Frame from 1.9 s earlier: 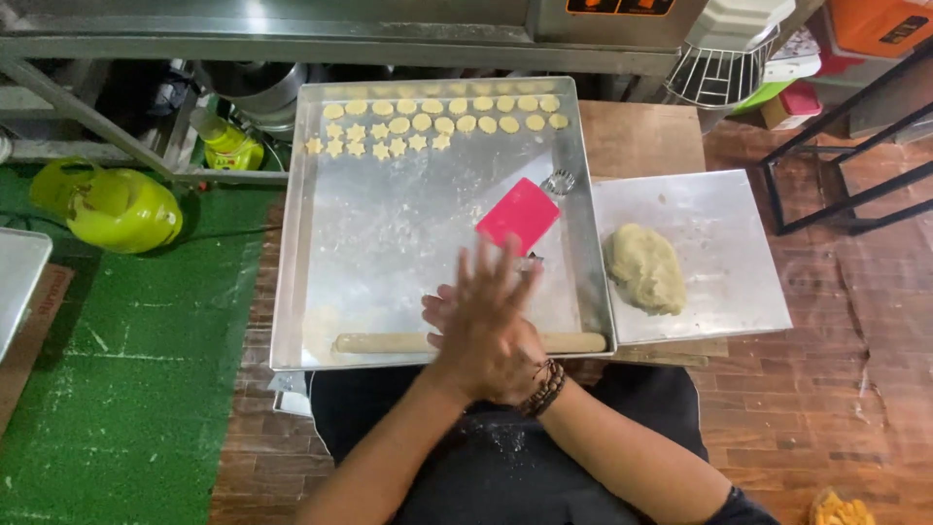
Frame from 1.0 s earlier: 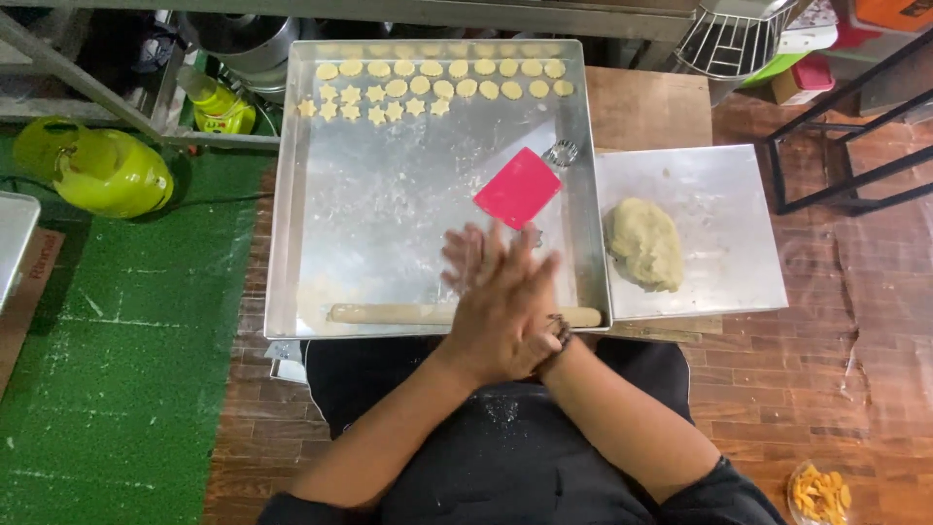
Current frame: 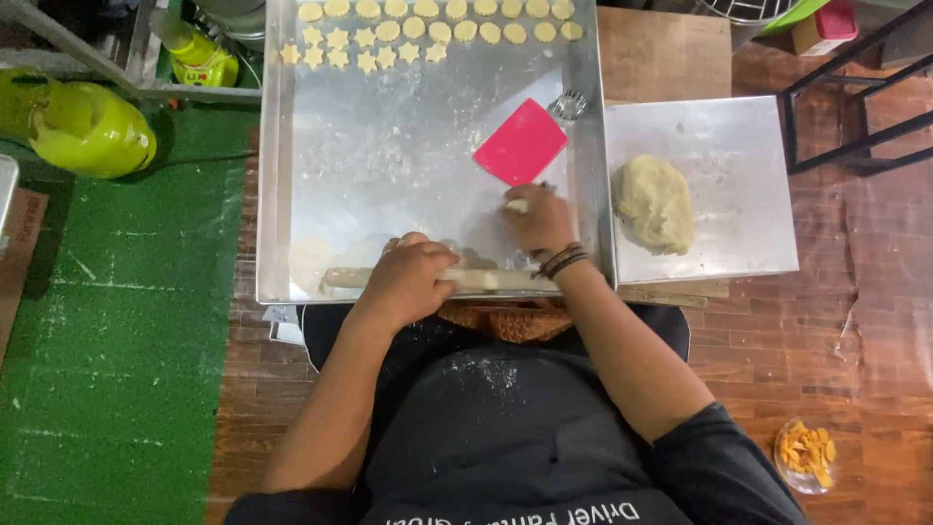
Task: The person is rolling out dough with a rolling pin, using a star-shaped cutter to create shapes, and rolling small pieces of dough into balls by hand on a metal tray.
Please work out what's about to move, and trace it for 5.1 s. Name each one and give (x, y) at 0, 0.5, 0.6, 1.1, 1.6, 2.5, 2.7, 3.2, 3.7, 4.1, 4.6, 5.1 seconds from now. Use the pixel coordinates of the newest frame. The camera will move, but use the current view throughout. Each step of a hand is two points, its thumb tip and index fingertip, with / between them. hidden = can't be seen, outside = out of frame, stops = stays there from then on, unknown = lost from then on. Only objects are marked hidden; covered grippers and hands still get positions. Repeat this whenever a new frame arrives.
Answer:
wooden rolling pin: (461, 279) (465, 279) (466, 278) (460, 252) (464, 240) (467, 232) (466, 223) (468, 199) (466, 202) (466, 213) (467, 222) (467, 236)
small piece of dough: (516, 206) (484, 235) (483, 239) (486, 212) stops
star-shaped metal cutter: (545, 191) (564, 186) stops
left hand: (457, 284)/(457, 265) (457, 290)/(460, 275) (459, 289)/(466, 271) (450, 261)/(458, 244) (459, 250)/(464, 237) (472, 192)/(448, 164) (471, 179)/(447, 152) (465, 145)/(446, 124) (468, 155)/(449, 144) (469, 179)/(454, 159) (473, 195)/(453, 173) (476, 216)/(452, 192)
right hand: (506, 210)/(503, 194) (487, 248)/(485, 223) (488, 249)/(482, 229) (513, 225)/(509, 215) (514, 209)/(509, 179) (502, 203)/(513, 161) (503, 188)/(514, 148) (505, 150)/(519, 117) (505, 158)/(516, 125) (506, 187)/(515, 147) (502, 203)/(515, 168) (503, 224)/(515, 189)

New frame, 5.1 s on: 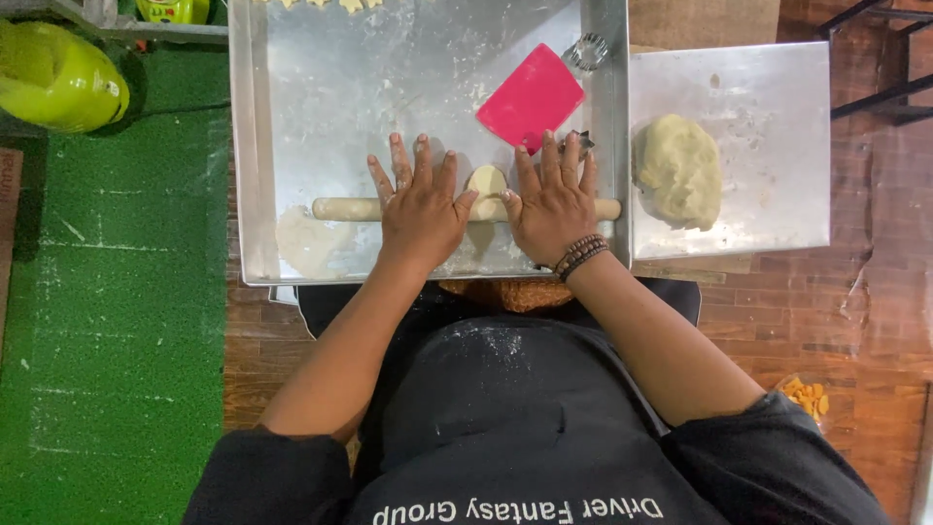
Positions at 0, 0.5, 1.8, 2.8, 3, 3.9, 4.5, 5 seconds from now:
wooden rolling pin: (466, 209) (467, 221) (466, 163) (466, 190) (466, 196) (466, 219) (467, 204) (466, 165)
left hand: (476, 186)/(450, 155) (478, 212)/(454, 173) (463, 82)/(439, 57) (477, 156)/(453, 120) (477, 163)/(453, 130) (474, 214)/(454, 170) (478, 182)/(455, 140) (471, 96)/(446, 63)
right hand: (507, 193)/(521, 150) (506, 221)/(525, 176) (519, 86)/(538, 53) (511, 160)/(530, 116) (508, 170)/(528, 131) (508, 219)/(528, 174) (508, 185)/(527, 136) (518, 88)/(541, 48)

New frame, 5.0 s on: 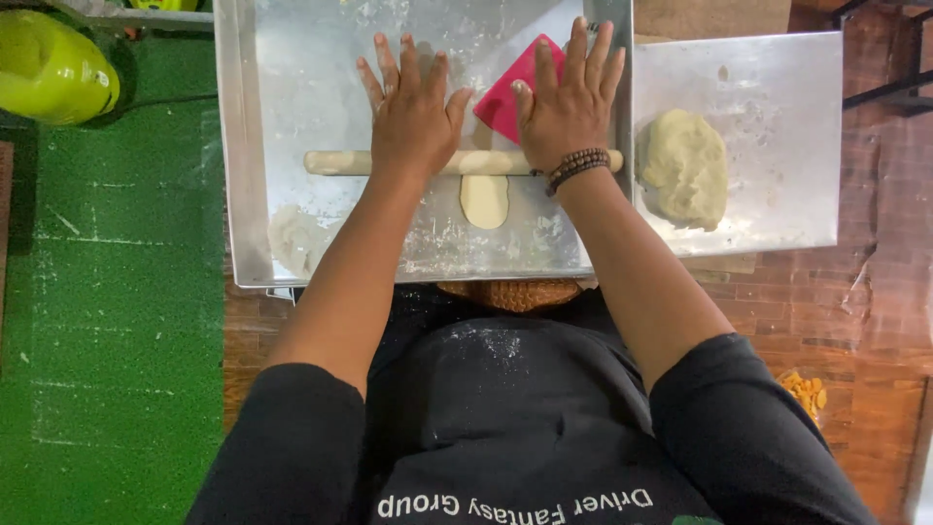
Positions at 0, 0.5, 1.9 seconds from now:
wooden rolling pin: (464, 162) (461, 156) (462, 216)
left hand: (469, 89)/(442, 54) (460, 71)/(436, 56) (472, 222)/(454, 167)
right hand: (518, 81)/(542, 38) (519, 69)/(538, 42) (510, 215)/(531, 160)

